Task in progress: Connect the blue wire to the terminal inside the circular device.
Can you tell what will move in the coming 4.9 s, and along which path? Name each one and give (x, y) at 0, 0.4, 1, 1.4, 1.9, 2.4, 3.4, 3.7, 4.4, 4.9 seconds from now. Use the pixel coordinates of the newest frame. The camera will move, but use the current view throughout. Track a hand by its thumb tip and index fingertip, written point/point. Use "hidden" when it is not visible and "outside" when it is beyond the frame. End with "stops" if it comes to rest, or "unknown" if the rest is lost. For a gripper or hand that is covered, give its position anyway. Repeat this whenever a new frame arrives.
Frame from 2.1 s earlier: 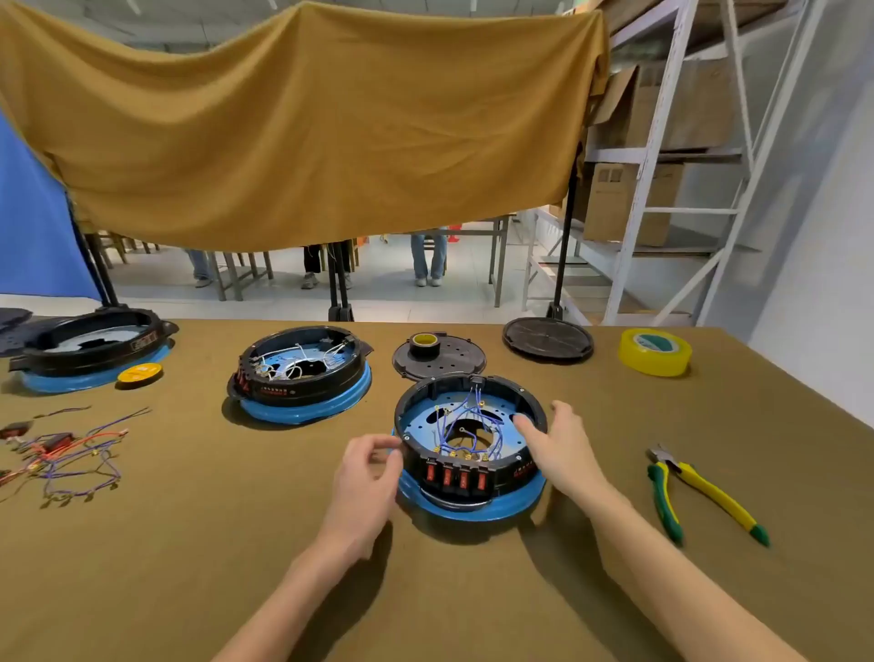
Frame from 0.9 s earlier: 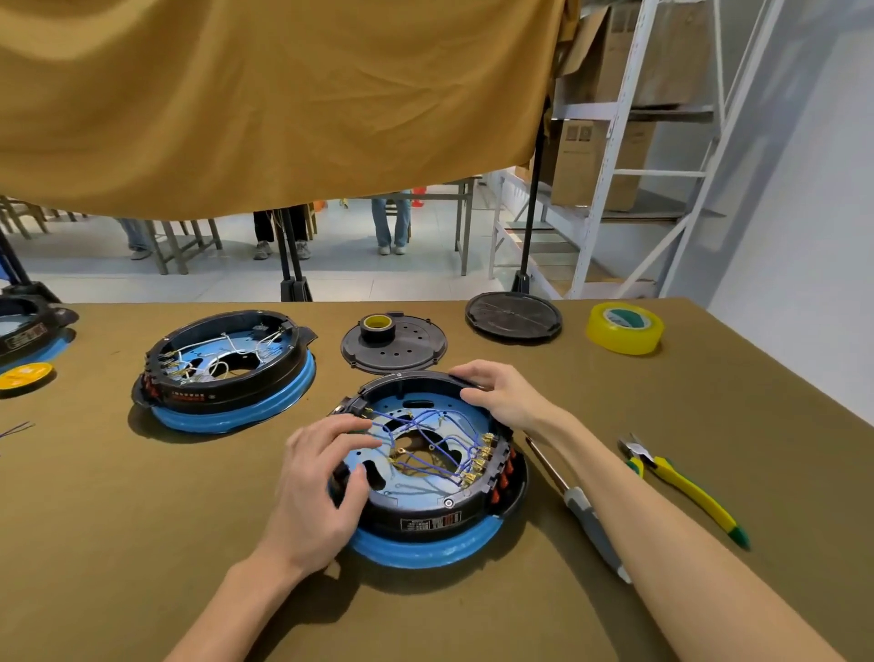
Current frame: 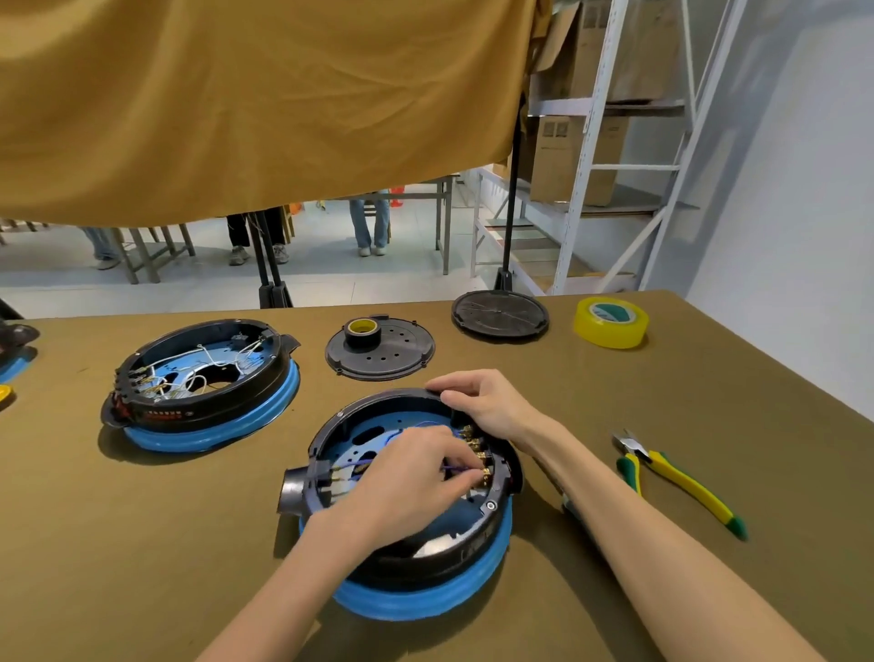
round black and blue device with blue wires: (407, 498) (406, 522) (405, 543) (405, 542) (428, 542) (474, 544) stops
left hand: (484, 466)/(487, 462) (497, 474)/(490, 475) (491, 465)/(480, 477) (487, 464)/(481, 475) (402, 425)/(396, 405) (403, 436)/(416, 417) (401, 461)/(418, 426) (401, 459)/(419, 426) stops
right hand: (447, 393)/(429, 384) (457, 411)/(443, 414) (434, 409)/(416, 407) (434, 417)/(417, 417) (442, 426)/(441, 413) (453, 431)/(466, 414) (440, 432)/(447, 449) stops

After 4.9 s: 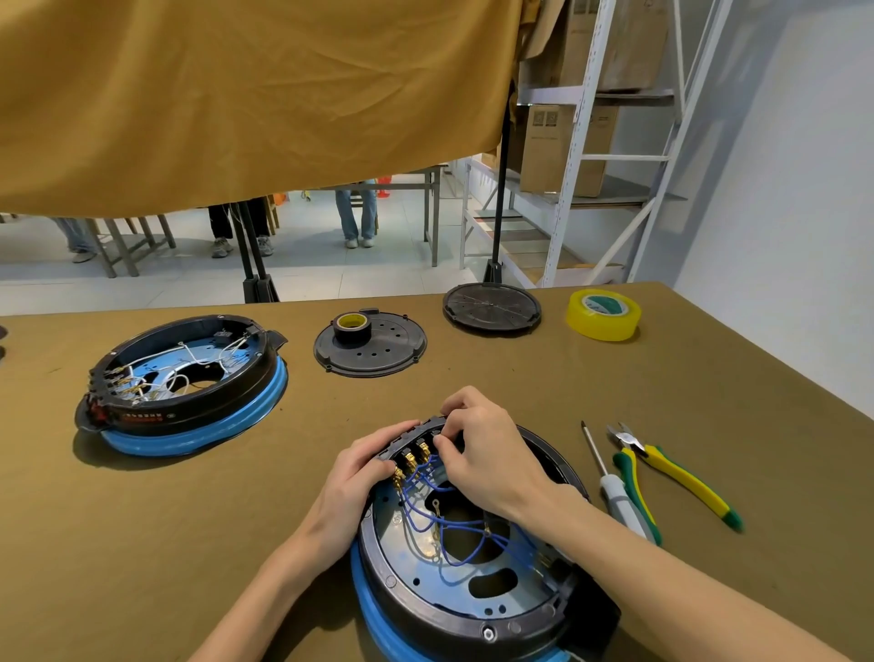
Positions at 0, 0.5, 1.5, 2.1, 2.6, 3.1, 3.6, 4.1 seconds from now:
right hand: (434, 432)/(443, 450) (436, 435)/(445, 451) (437, 433)/(448, 451) (429, 456)/(432, 454) (440, 459)/(444, 466) (427, 462)/(431, 459) (433, 454)/(436, 456) (399, 452)/(421, 467)

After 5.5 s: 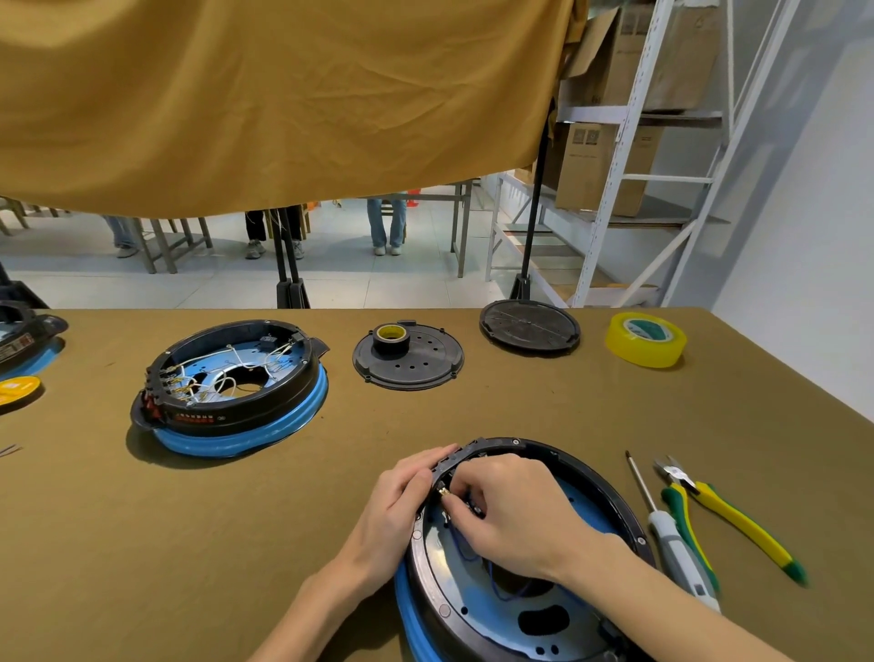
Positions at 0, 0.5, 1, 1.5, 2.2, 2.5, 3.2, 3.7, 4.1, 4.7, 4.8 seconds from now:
long blue wire with several brass terminals: hidden hidden hidden hidden (575, 422) (555, 422) (572, 421) (587, 420) stops
right hand: (442, 493)/(460, 509) (455, 490)/(470, 505) (559, 357)/(558, 377) (546, 420)/(555, 414) (601, 409)/(586, 406) (561, 428)/(563, 418) (543, 409)/(525, 414) (485, 463)/(484, 472) (466, 463)/(469, 470) (465, 465)/(468, 477) (465, 465)/(469, 477)

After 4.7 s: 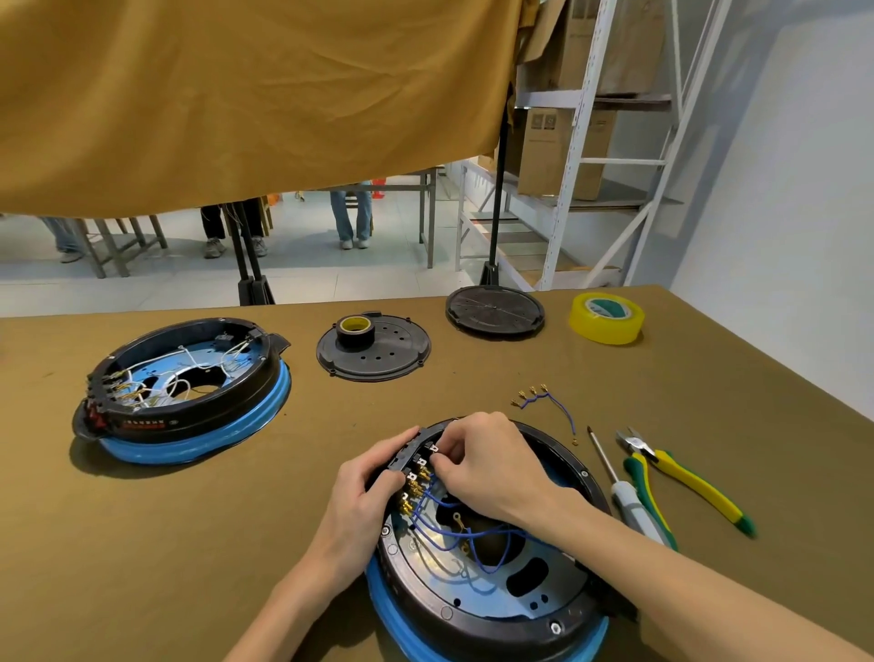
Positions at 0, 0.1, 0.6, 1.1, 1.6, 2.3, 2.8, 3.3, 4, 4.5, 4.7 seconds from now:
right hand: (431, 451)/(435, 462) (431, 451)/(436, 462) (434, 453)/(438, 462) (418, 471)/(429, 469) (421, 467)/(434, 471) (425, 468)/(438, 475) (430, 471)/(440, 478) (445, 446)/(444, 454) stops

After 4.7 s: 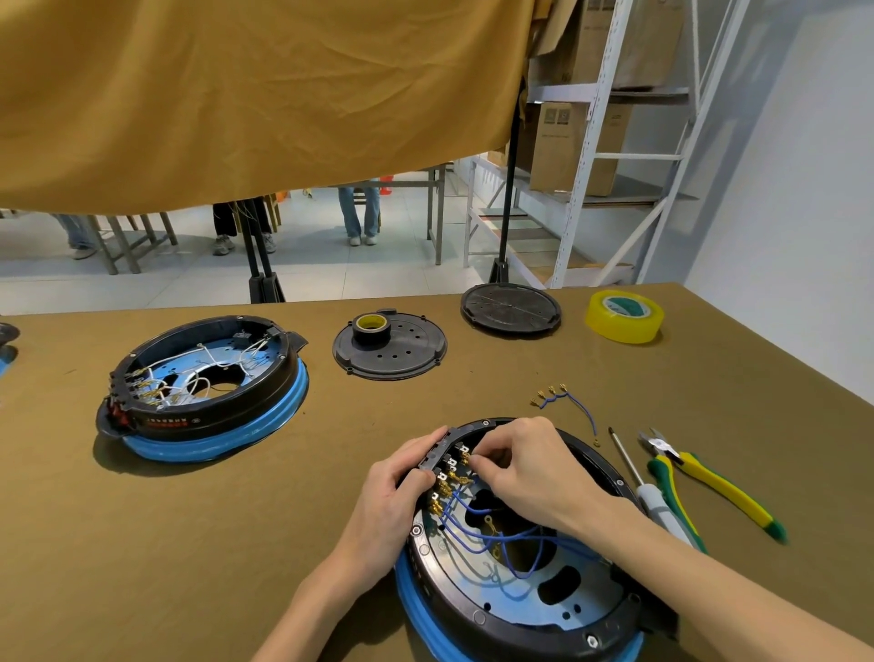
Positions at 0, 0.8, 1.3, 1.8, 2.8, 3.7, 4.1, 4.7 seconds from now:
right hand: (471, 452)/(465, 465) (475, 453)/(474, 462) (477, 455)/(480, 468) (477, 454)/(478, 467) (484, 439)/(492, 455) (525, 379)/(512, 381) (451, 461)/(468, 458) (451, 482)/(461, 492)

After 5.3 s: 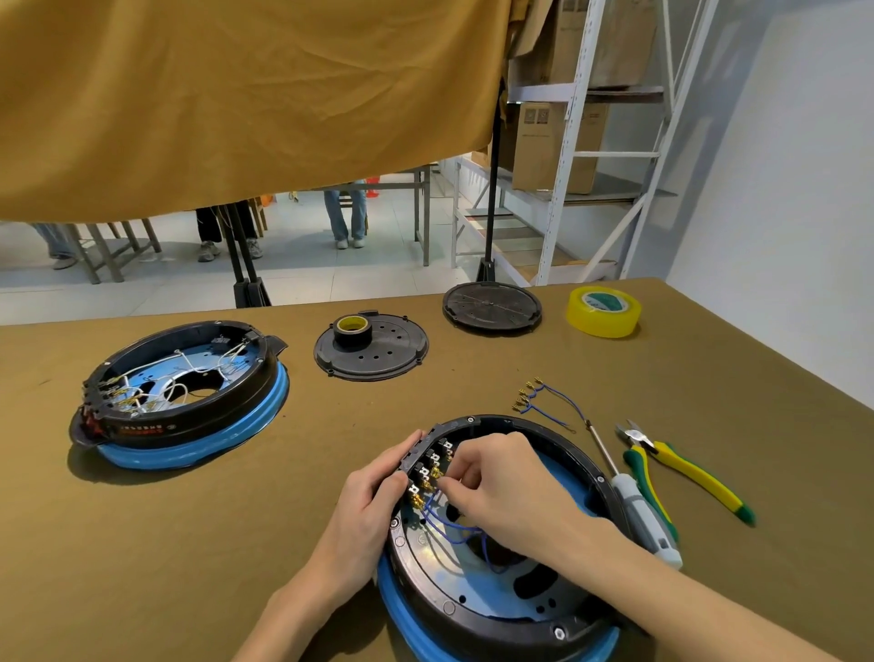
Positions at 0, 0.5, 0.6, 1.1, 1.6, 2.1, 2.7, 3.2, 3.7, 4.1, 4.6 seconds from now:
small blue wire with brass terminal: hidden (503, 370) (511, 382) (520, 391) (531, 404) stops
right hand: (438, 477)/(449, 490) (502, 369)/(506, 379) (509, 379)/(517, 386) (481, 381)/(477, 387) (409, 493)/(420, 501) (417, 488)/(431, 503) (428, 487)/(451, 516) stops

